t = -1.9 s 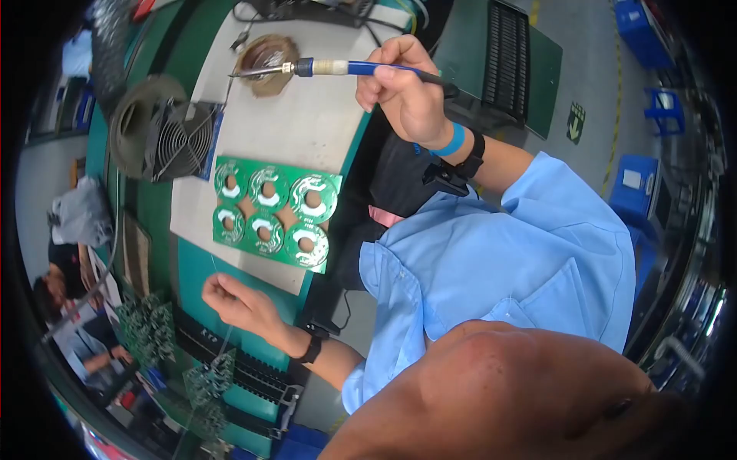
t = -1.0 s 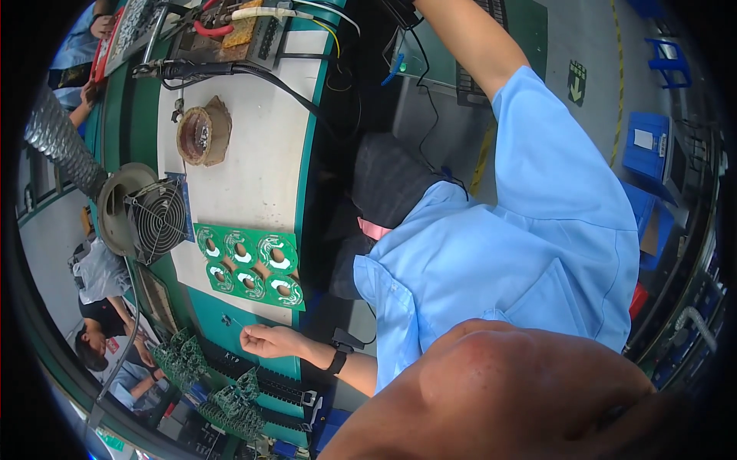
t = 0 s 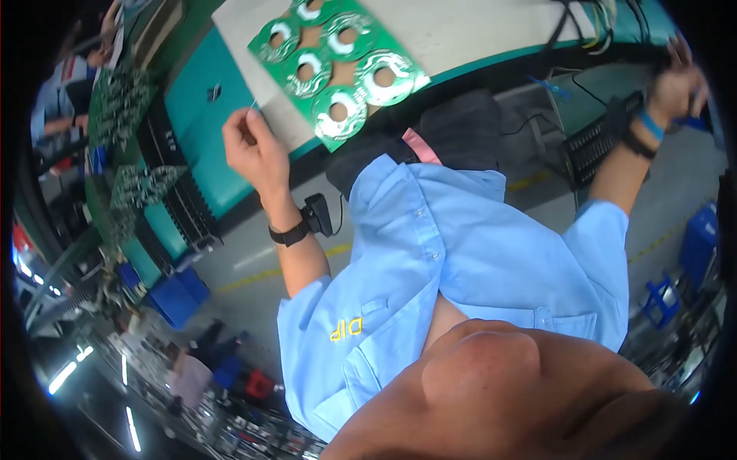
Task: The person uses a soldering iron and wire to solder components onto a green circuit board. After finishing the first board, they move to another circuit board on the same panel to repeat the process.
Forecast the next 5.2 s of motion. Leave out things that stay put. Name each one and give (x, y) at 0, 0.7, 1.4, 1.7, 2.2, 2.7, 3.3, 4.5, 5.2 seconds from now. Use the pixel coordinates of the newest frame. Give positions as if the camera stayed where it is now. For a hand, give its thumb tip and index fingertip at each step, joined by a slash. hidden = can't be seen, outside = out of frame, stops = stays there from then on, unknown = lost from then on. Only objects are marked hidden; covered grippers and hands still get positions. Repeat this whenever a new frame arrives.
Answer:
blue-handled soldering iron: hidden (479, 136) (453, 130) (450, 129) (450, 128) (450, 129) (446, 133) (449, 124) (448, 125)
thin solder wire: (252, 106) (251, 143) (238, 131) (238, 135) (239, 135) (240, 137) (241, 139) hidden (241, 138)
left hand: (244, 114)/(243, 113) (337, 123)/(332, 118) (352, 127)/(342, 128) (353, 129)/(343, 130) (354, 127)/(345, 129) stops

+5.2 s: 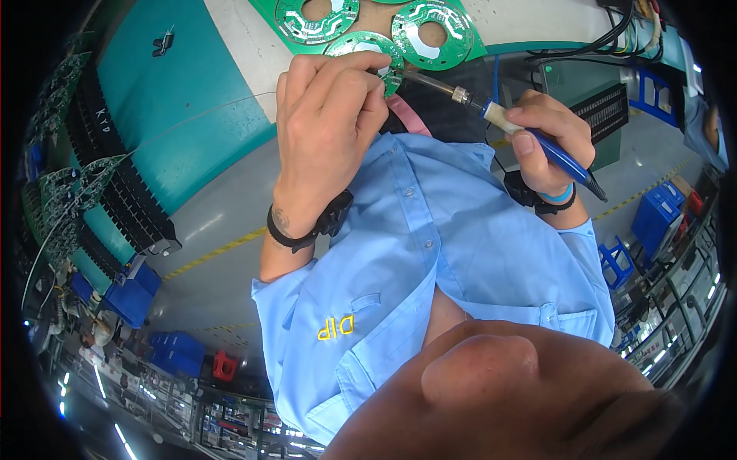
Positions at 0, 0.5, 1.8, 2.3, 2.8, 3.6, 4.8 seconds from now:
blue-handled soldering iron: (500, 116) (505, 121) (612, 36) (558, 110) (525, 129) hidden hidden
thin solder wire: (205, 110) (205, 112) (206, 109) (210, 101) (192, 85) (194, 81) (198, 78)
left hand: (374, 91)/(372, 91) (372, 92)/(371, 92) (361, 76)/(354, 74) (363, 70)/(363, 64) (358, 68)/(366, 58) (366, 67)/(376, 56) (375, 72)/(386, 61)
right hand: (514, 135)/(512, 107) (517, 137)/(515, 114) outside (584, 129)/(576, 103) (535, 151)/(536, 136) unknown

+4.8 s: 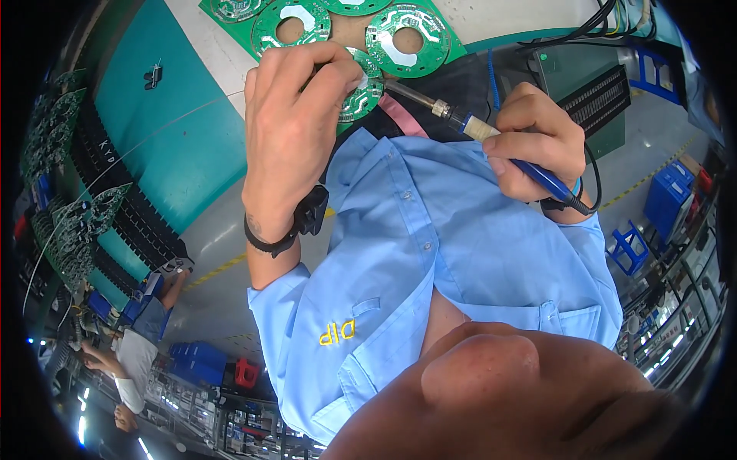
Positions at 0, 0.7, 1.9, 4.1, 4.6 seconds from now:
blue-handled soldering iron: hidden (513, 128) (481, 99) hidden (498, 110)
thin solder wire: (184, 114) (182, 108) (175, 84) (179, 70) (164, 89)
left hand: (347, 85)/(353, 75) (334, 77)/(328, 65) (336, 53)/(350, 33) (341, 50)/(360, 31) (320, 44)/(321, 29)

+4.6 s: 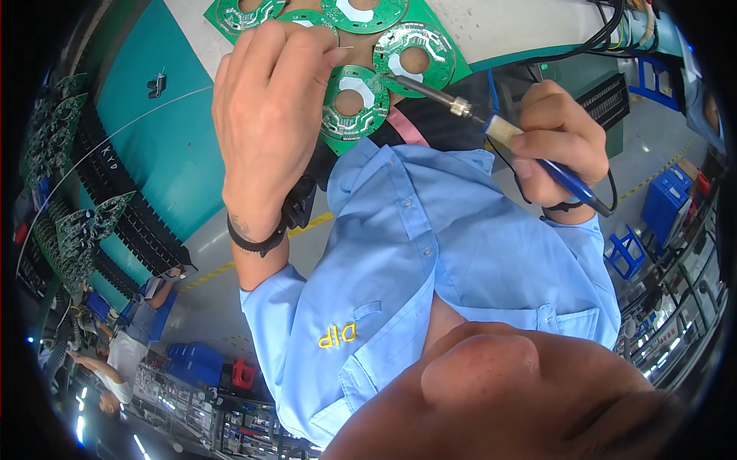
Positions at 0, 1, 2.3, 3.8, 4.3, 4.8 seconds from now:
blue-handled soldering iron: (503, 132) (488, 127) (477, 123) (594, 37) (511, 86) (535, 97)
thin solder wire: (169, 102) (180, 111) (182, 101) (186, 160) (192, 147) (270, 140)
left hand: (328, 59)/(330, 45) (343, 87)/(359, 52) (342, 89)/(369, 46) (326, 113)/(315, 110) (337, 92)/(336, 86) (279, 142)/(266, 150)
right hand: (512, 154)/(511, 138) (500, 147)/(497, 139) (485, 141)/(484, 129) (612, 44)/(606, 21) (531, 105)/(531, 77) (551, 121)/(546, 89)

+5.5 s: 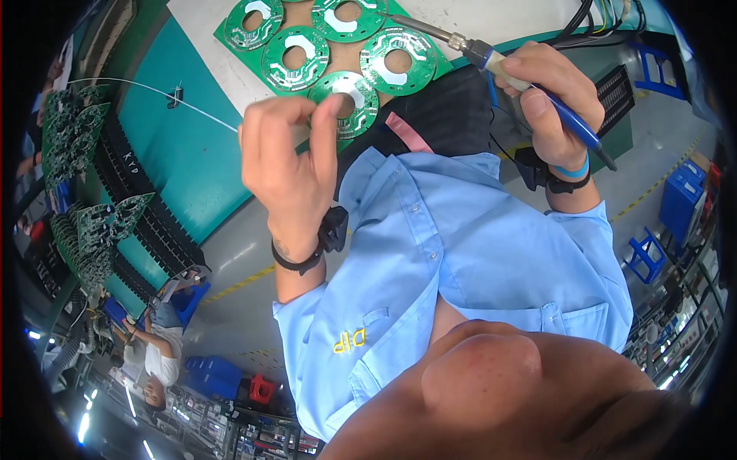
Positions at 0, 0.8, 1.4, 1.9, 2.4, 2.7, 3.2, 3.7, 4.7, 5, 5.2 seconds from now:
blue-handled soldering iron: (507, 70) (481, 87) (478, 92) (485, 93) (561, 9) (518, 102) (469, 106) stops
thin solder wire: (179, 100) (180, 82) (184, 68) (176, 63) (170, 66) (173, 54) (177, 46) stops
left hand: (330, 105)/(314, 107) (337, 87)/(336, 77) (342, 89)/(346, 70) (338, 89)/(342, 69) (322, 79)/(319, 66) (324, 84)/(320, 73) (338, 80)/(337, 70) (335, 79)/(335, 68) (343, 81)/(343, 74) stops
right hand: (522, 94)/(505, 60) (492, 99)/(479, 72) (485, 107)/(476, 78) (493, 109)/(488, 78) outside (526, 113)/(524, 85) (477, 128)/(472, 108) (482, 122)/(466, 107) (476, 128)/(469, 107) stops

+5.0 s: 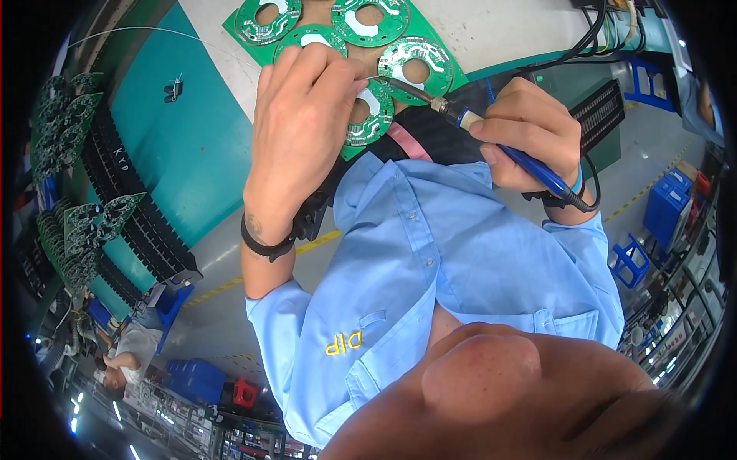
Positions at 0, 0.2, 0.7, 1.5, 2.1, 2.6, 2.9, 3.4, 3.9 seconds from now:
blue-handled soldering iron: (474, 122) (479, 125) (582, 43) (495, 114) (493, 115) (548, 13) (520, 78) (489, 77) (457, 78)
thin solder wire: (184, 34) (184, 38) (180, 71) (195, 86) (197, 89) (167, 146) (169, 160) (152, 122) (165, 129)
left hand: (357, 87)/(357, 81) (354, 88)/(355, 81) (347, 91)/(343, 80) (364, 93)/(359, 88) (358, 95)/(354, 89) (310, 105)/(297, 104) (302, 106)/(292, 102) (306, 74)/(302, 66) (320, 79)/(314, 79)
right hand: (480, 143)/(477, 126) (484, 145)/(482, 127) (550, 31)/(552, 5) (509, 129)/(497, 99) (508, 127)/(496, 101) (556, 10)/outside (542, 95)/(520, 57) (504, 94)/(496, 69) (478, 87)/(466, 65)

